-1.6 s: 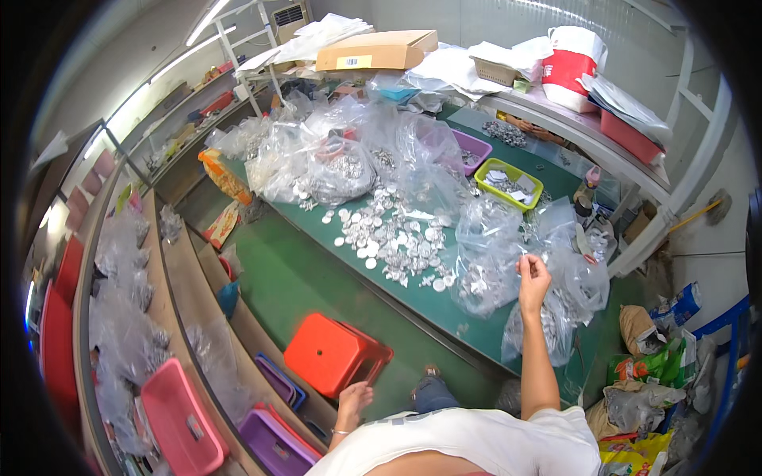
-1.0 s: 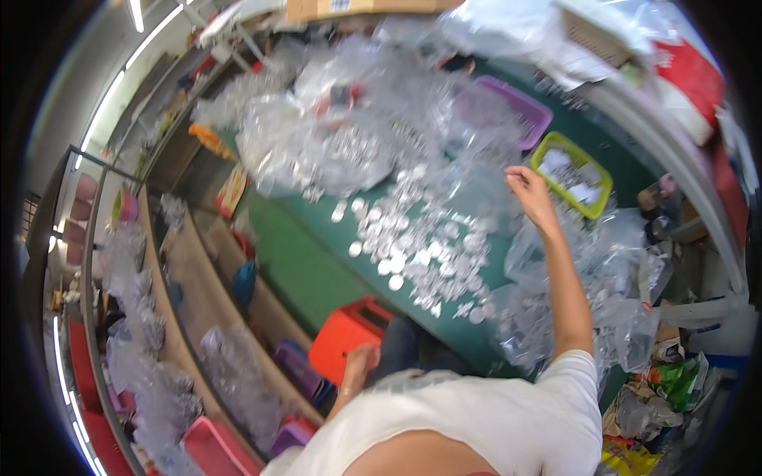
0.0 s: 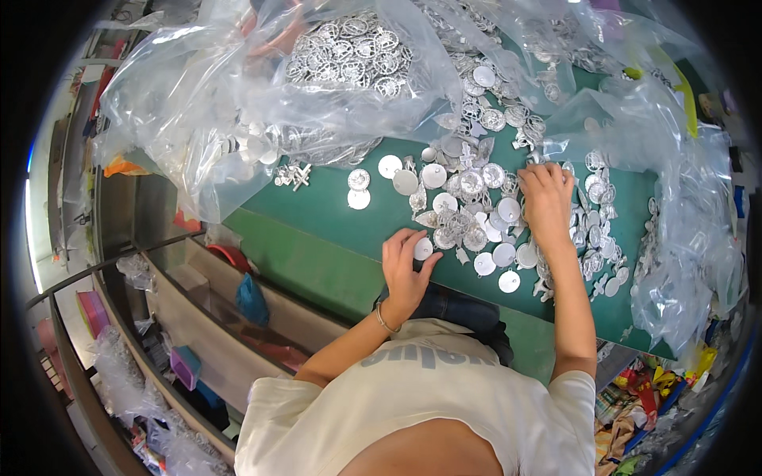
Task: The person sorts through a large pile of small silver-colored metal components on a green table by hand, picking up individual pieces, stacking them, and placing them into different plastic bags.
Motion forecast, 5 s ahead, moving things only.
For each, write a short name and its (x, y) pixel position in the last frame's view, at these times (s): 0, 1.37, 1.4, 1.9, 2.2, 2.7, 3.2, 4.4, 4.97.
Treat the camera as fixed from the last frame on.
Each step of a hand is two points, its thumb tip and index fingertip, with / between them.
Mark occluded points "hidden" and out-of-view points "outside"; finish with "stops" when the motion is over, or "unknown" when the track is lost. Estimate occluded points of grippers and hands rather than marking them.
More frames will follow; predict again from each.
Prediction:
bunch of silver openwork pendants: hidden (494, 262) (492, 261) (497, 251) (492, 211) (459, 141) (440, 212) (518, 250) (546, 226)
left hand: (439, 255)/(426, 232) (486, 220)/(510, 228) (488, 219)/(511, 225) (496, 226)/(512, 221) (509, 213)/(514, 204) (478, 147)/(474, 131) (446, 187)/(457, 177) (534, 260)/(537, 249) (556, 245)/(557, 224)
right hand: (527, 186)/(526, 171) (501, 253)/(495, 233) (501, 254)/(495, 234) (537, 215)/(539, 212) (537, 190)/(541, 171) (547, 177)/(546, 167) (535, 191)/(542, 175) (553, 266)/(562, 258) (570, 262)/(581, 247)

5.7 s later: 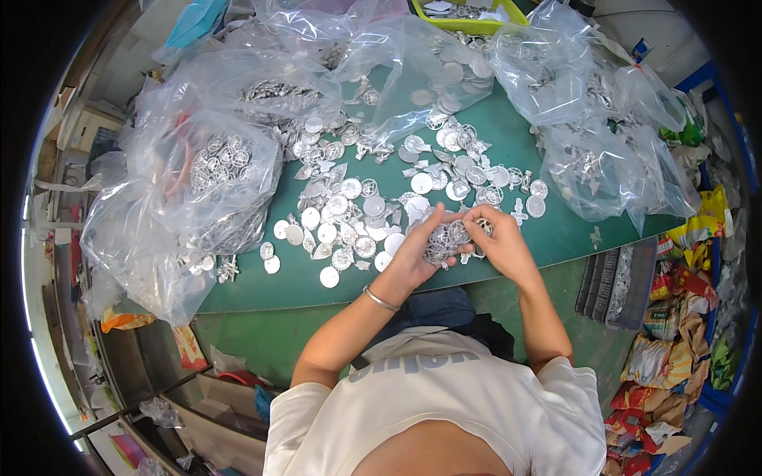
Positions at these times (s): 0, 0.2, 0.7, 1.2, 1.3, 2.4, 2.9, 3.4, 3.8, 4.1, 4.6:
stack of silver medallions: hidden hidden hidden hidden hidden hidden (317, 223) (309, 199) hidden hidden hidden
left hand: (445, 211)/(463, 217) (452, 223)/(463, 218) (454, 215)/(466, 212) (428, 209)/(450, 206) (429, 209)/(446, 206) (347, 215)/(335, 196) (324, 217)/(321, 211) (326, 193)/(314, 179) (326, 194)/(315, 179) (322, 195)/(312, 179) (329, 194)/(319, 177)
right hand: (466, 224)/(467, 216) (494, 192)/(505, 179) (461, 233)/(465, 220) (449, 206)/(448, 199) (446, 212)/(445, 202) (382, 214)/(379, 193) (399, 197)/(389, 183) (389, 184)/(393, 180) (416, 192)/(402, 180) (372, 189)/(365, 171) (407, 217)/(404, 202)

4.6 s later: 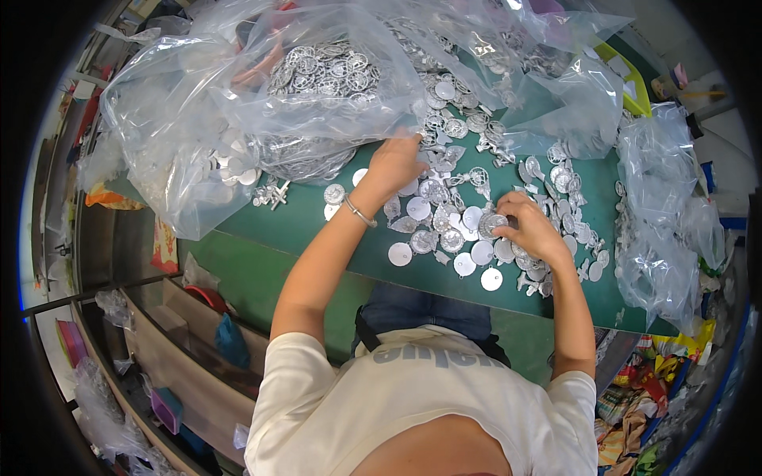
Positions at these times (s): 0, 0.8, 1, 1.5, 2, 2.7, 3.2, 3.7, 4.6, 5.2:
stack of silver medallions: hidden (452, 250) (462, 286) (457, 283) (449, 268) (436, 246) (453, 280) (457, 295) (215, 129) hidden
round silver disc pendant: (492, 278) (492, 278) (492, 278) (492, 278) (492, 278) (489, 277) (507, 283) hidden hidden hidden
left hand: (424, 166)/(420, 142) (459, 256)/(461, 250) (449, 272)/(456, 276) (455, 257)/(473, 259) (449, 252)/(460, 237) (447, 232)/(455, 222) (450, 249)/(478, 252) (467, 265)/(483, 264) (206, 112)/(216, 102) (391, 210)/(384, 184)
right hand: (496, 229)/(500, 214) (534, 228)/(521, 230) (487, 264)/(489, 261) (463, 276)/(475, 251) (500, 246)/(505, 235) (491, 281)/(495, 261) (515, 258)/(500, 270) (476, 276)/(475, 261) (428, 272)/(426, 266) (423, 220)/(417, 197)

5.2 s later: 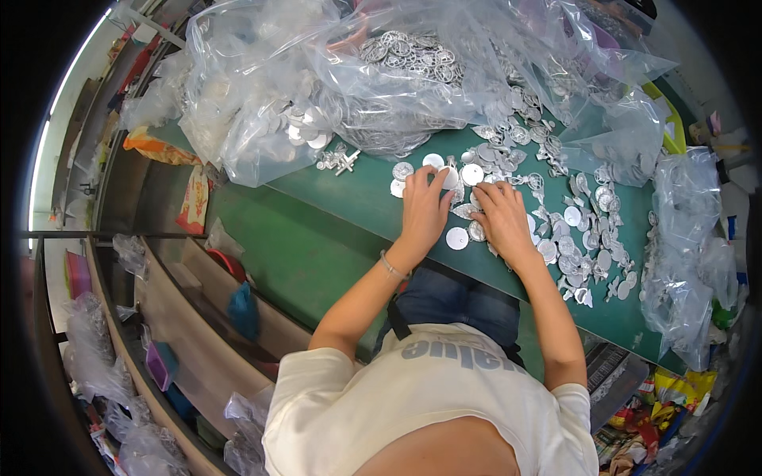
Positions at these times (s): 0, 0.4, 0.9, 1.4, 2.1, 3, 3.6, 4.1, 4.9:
handful of silver discs: hidden (472, 175) (528, 163) (521, 164) (508, 197) (561, 259) (612, 255) (630, 256) (623, 208)
embossed silver disc: (402, 171) (402, 171) (402, 171) (410, 181) (389, 188) hidden hidden hidden hidden
left hand: (449, 199)/(448, 173) (436, 188)/(430, 173) (403, 191)/(401, 182) (411, 193)/(412, 170) (410, 193)/(389, 173) (444, 244)/(440, 229) (449, 245)/(444, 221) (429, 208)/(435, 203) (562, 197)/(570, 177)
right hand: (478, 213)/(477, 190) (478, 169)/(479, 163) (527, 155)/(520, 152) (514, 166)/(518, 156) (498, 184)/(498, 188) (553, 253)/(563, 241) (600, 247)/(613, 242) (646, 241)/(637, 233) (624, 206)/(624, 209)

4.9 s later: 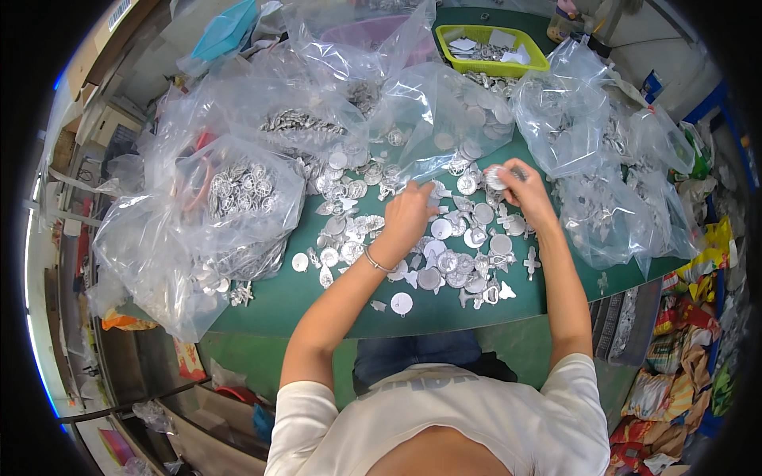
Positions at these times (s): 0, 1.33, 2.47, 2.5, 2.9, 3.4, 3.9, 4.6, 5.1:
handful of silver discs: (500, 177) (397, 256) (396, 272) (394, 273) (374, 279) (343, 287) (188, 278) hidden hidden
left hand: (434, 211)/(431, 187) (387, 220)/(402, 236) (377, 257)/(396, 243) (376, 258)/(395, 243) (346, 264)/(362, 242) (322, 275)/(324, 260) (170, 278)/(172, 271) (300, 280)/(290, 264) (327, 273)/(317, 258)
right hand: (499, 176)/(502, 178) (432, 212)/(430, 195) (385, 262)/(383, 250) (383, 265)/(380, 253) (383, 266)/(371, 245) (374, 269)/(364, 261) (366, 308)/(362, 309) (374, 263)/(365, 249) (388, 270)/(375, 250)

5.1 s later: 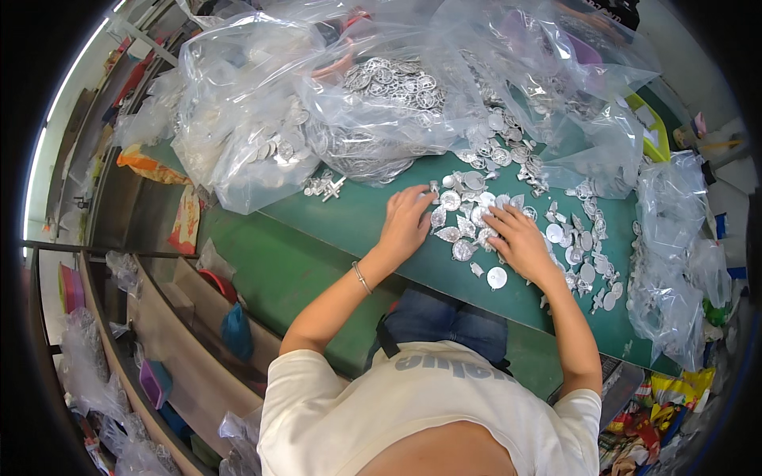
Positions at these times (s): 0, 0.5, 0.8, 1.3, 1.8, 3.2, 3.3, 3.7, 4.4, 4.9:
heap of mixed silver charms: (502, 140) (502, 140) (502, 140) (495, 141) (496, 154) (464, 229) (466, 232) (473, 233) stops
left hand: (431, 212)/(431, 193) (452, 195)/(449, 182) (469, 198)/(471, 196) (473, 133)/(477, 110) (478, 138)/(486, 122) (435, 232)/(463, 215) (432, 237)/(461, 222) (436, 247)/(461, 229) (422, 317)/(444, 314) (367, 345)/(373, 348)
right hand: (491, 241)/(489, 217) (505, 192)/(498, 174) (517, 233)/(512, 214) (501, 127)/(508, 113) (492, 133)/(497, 113) (480, 242)/(474, 215) (487, 254)/(482, 226) (522, 222)/(522, 199) (545, 298)/(549, 278) (480, 352)/(478, 348)

